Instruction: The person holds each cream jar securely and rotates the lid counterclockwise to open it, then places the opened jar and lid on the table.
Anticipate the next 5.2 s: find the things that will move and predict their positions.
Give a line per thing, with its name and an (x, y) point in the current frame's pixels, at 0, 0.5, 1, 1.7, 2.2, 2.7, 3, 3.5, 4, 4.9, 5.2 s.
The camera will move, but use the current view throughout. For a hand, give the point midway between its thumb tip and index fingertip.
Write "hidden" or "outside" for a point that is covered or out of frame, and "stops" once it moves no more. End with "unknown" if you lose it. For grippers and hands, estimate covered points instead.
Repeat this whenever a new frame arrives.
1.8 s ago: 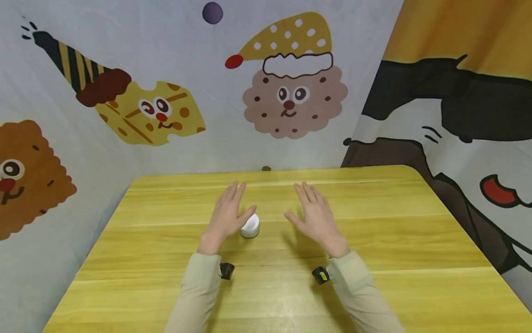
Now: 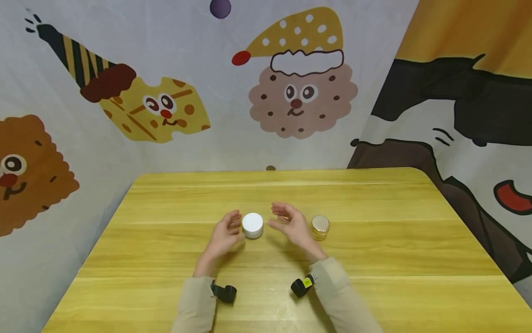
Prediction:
white jar lid: (253, 223) (252, 223) (253, 223) (256, 220) (263, 215) (273, 212) (276, 212) (282, 213) stops
frosted cream jar with white insert: (253, 233) (253, 233) (254, 233) (256, 230) (263, 226) (271, 224) (275, 225) (280, 226) stops
left hand: (243, 224) (249, 228) (253, 229) (257, 228) (264, 223) (273, 222) (277, 222) (282, 223) stops
right hand: (272, 214) (269, 213) (266, 214) (269, 214) (272, 211) (273, 213) (276, 214) (281, 216) stops

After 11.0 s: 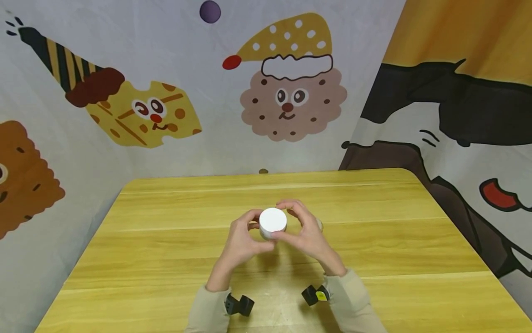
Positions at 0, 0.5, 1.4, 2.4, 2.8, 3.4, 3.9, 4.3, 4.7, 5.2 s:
white jar lid: (273, 220) (273, 220) (276, 217) (305, 213) (319, 215) (343, 220) (352, 225) (352, 230) (352, 233) (351, 237)
frosted cream jar with white insert: (271, 233) (272, 233) (271, 232) (262, 226) (256, 227) (254, 228) (250, 228) stops
left hand: (273, 229) (274, 230) (273, 230) (263, 230) (258, 231) (255, 232) (250, 233) stops
right hand: (276, 223) (275, 222) (277, 218) (310, 215) (324, 218) (349, 220) (352, 225) (351, 228) (351, 233) (349, 237)

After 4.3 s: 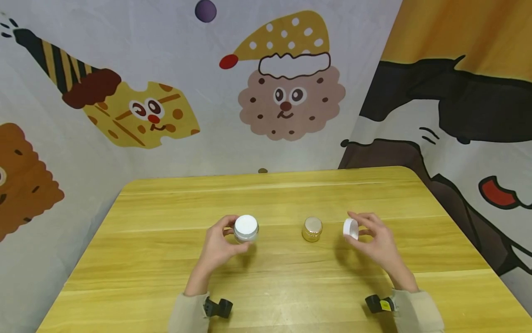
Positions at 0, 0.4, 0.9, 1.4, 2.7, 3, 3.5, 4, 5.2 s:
white jar lid: (351, 229) (352, 232) (350, 236) (349, 241) hidden (348, 245) stops
frosted cream jar with white insert: (246, 228) (246, 228) (246, 229) (246, 229) (246, 231) (246, 233) (246, 236) (245, 240) (242, 243)
left hand: (247, 233) (247, 233) (246, 234) (246, 234) (247, 236) (247, 237) (246, 241) stops
right hand: (351, 227) (350, 232) (349, 236) (347, 241) unknown

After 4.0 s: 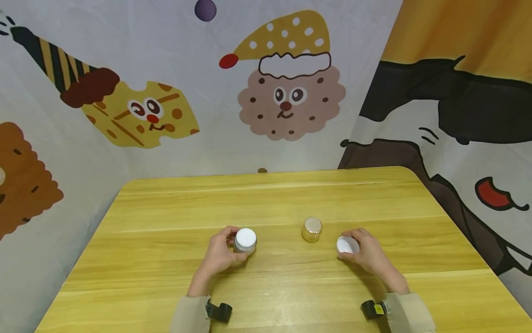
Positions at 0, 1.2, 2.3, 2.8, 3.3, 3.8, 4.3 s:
left hand: (246, 246) (244, 244) (288, 226) (298, 228) (307, 231) (313, 230) (314, 233)

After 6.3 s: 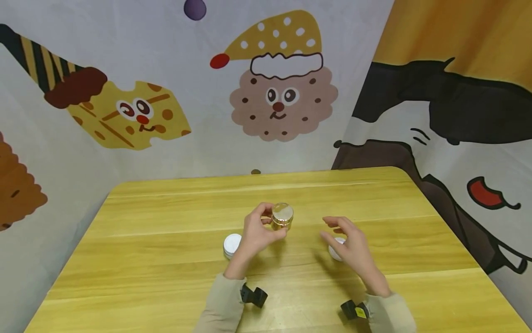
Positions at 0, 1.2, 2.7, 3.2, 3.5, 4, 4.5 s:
right hand: (324, 229) (286, 218) stops

